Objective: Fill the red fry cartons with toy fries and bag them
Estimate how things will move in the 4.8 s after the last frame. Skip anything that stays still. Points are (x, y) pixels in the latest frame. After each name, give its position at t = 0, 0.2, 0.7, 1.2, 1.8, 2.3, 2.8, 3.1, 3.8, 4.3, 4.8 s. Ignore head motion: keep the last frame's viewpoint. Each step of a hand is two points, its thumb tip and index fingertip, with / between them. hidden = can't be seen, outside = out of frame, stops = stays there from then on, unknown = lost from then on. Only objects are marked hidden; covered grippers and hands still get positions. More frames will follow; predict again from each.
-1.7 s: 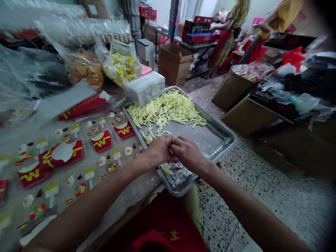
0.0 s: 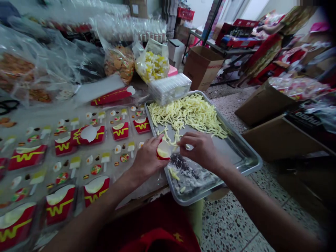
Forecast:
red fry carton: (164, 151) (161, 153) (118, 164) (128, 182) (126, 177) stops
red fry carton: (92, 134) (92, 134) (92, 134) (92, 134) (81, 137) (91, 129) (136, 131) (138, 128) (146, 133) (144, 134) (169, 132)
red fry carton: (78, 136) (78, 136) (78, 136) (78, 136) (95, 128) (108, 121) (95, 122) stops
left hand: (167, 159)/(163, 134) (167, 161)/(164, 137) (131, 173)/(115, 144) (127, 196)/(120, 165) (82, 147)/(81, 126) (99, 131)/(95, 109) (140, 138)/(135, 117) (145, 135)/(138, 113) (151, 142)/(147, 119) (149, 143)/(146, 118) (165, 136)/(171, 122)
right hand: (181, 145)/(178, 147) (167, 157)/(161, 159) (121, 173)/(119, 164) (125, 178)/(121, 179) (77, 136)/(85, 138) (106, 124)/(110, 128) (178, 129)/(181, 132) (175, 131)/(179, 133) (186, 139)/(186, 139) (180, 135)/(187, 136) (180, 139)/(180, 138)

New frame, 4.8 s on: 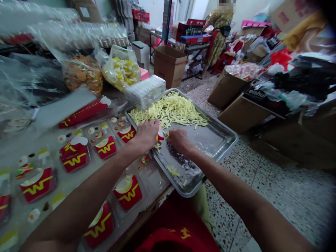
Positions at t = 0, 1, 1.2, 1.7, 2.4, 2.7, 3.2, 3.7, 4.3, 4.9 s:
red fry carton: (159, 134) (156, 133) (156, 128) (140, 124) (165, 136) (162, 136) (166, 137) (168, 134) (174, 137) (171, 143)
left hand: (156, 139)/(158, 125) (157, 143)/(159, 124) (161, 139)/(158, 120) (149, 134)/(139, 113) (165, 147)/(160, 124) (165, 146)/(158, 124) (165, 142)/(163, 125) (173, 145)/(166, 125) (179, 150)/(171, 127) (178, 153)/(166, 131)
right hand: (171, 137)/(170, 137) (162, 133)/(160, 133) (158, 129)/(155, 131) (158, 139)/(160, 137) (176, 128)/(178, 130) (174, 126)/(177, 128) (164, 135)/(162, 141) (200, 125)/(194, 121) (185, 128)/(185, 130) (198, 120)/(195, 119)

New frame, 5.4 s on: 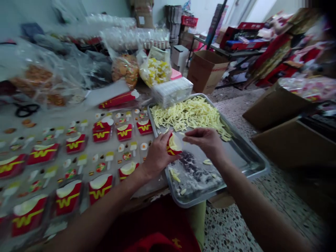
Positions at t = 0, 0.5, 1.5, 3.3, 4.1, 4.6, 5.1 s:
red fry carton: (174, 144) (146, 153) (97, 135) (102, 134) stops
red fry carton: (103, 125) (103, 125) (101, 124) (68, 100) (102, 93) (90, 92) (70, 108)
stack of clear plastic bags: (105, 93) (105, 93) (105, 93) (105, 93) (105, 93) (115, 94) (113, 90)
left hand: (182, 157)/(174, 131) (150, 168)/(140, 136) (110, 142)/(106, 129) (176, 125)/(179, 107) (99, 92)/(101, 87) (95, 98)/(92, 87) (68, 110)/(63, 100)
right hand: (187, 137)/(189, 136) (149, 163)/(149, 154) (160, 164)/(165, 166) unknown

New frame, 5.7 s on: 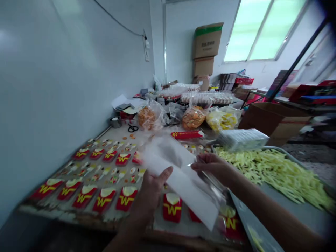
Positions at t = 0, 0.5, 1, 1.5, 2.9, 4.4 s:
stack of clear plastic bags: (181, 178) (154, 246) outside outside (159, 186) (159, 186)
clear plastic bag: hidden hidden hidden hidden (145, 189) outside
left hand: (170, 167)/(167, 164) (119, 238)/(112, 219) outside (100, 238)/(81, 221) (155, 169)/(154, 164) (67, 221)/(55, 234)
right hand: (193, 166)/(199, 170) (170, 234)/(174, 230) outside (156, 240)/(158, 239) (155, 161)/(152, 159) (114, 173)/(117, 173)

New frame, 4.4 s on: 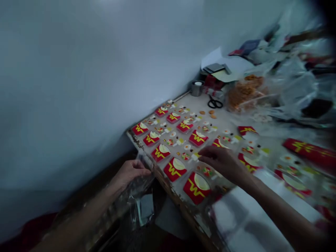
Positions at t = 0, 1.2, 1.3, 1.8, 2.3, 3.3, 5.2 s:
clear plastic bag: (139, 196) (122, 170) (121, 170) (122, 168) (123, 170) (148, 138) (134, 131)
clear toy food tray with fry carton: (143, 127) (134, 131) (135, 132) (137, 132) (145, 139) (174, 145) (138, 128)
left hand: (151, 170)/(143, 171) (124, 157)/(120, 156) (125, 157)/(120, 154) (126, 161)/(122, 155) (127, 154)/(126, 148) (170, 149)/(171, 138) (171, 126)/(169, 121)
right hand: (197, 156)/(197, 155) (139, 138)/(124, 127) (139, 138)/(124, 126) (142, 139)/(128, 126) (146, 147)/(135, 132) (173, 157)/(179, 138) (207, 114)/(208, 114)

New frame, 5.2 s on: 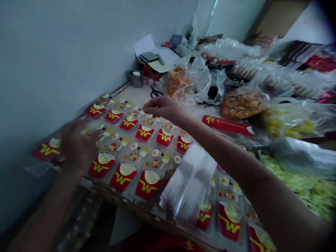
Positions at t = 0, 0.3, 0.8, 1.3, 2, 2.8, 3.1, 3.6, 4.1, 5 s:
clear plastic bag: hidden hidden (88, 218) (40, 218) (27, 231) (54, 214) (90, 176) (107, 161) (130, 157) (140, 152)
clear toy food tray with fry carton: (88, 149) (88, 149) (88, 149) (89, 146) (72, 157) (129, 158) (140, 151) (146, 151) (144, 148) (147, 148)
left hand: (104, 130)/(103, 123) (195, 159)/(184, 156) (76, 191)/(85, 179) (45, 200)/(40, 209) (47, 211)/(39, 212) (96, 178)/(101, 172) (111, 164)/(118, 152) (133, 148)/(131, 149) (134, 153)/(134, 147) (140, 147)/(142, 148)
right hand: (140, 109)/(141, 109) (168, 122)/(166, 123) (104, 139)/(96, 136) (98, 152)/(83, 144) (82, 166)/(49, 147) (135, 168)/(117, 145) (144, 165)/(132, 139) (145, 165)/(139, 140) (152, 168)/(155, 147) (152, 149)/(152, 153)

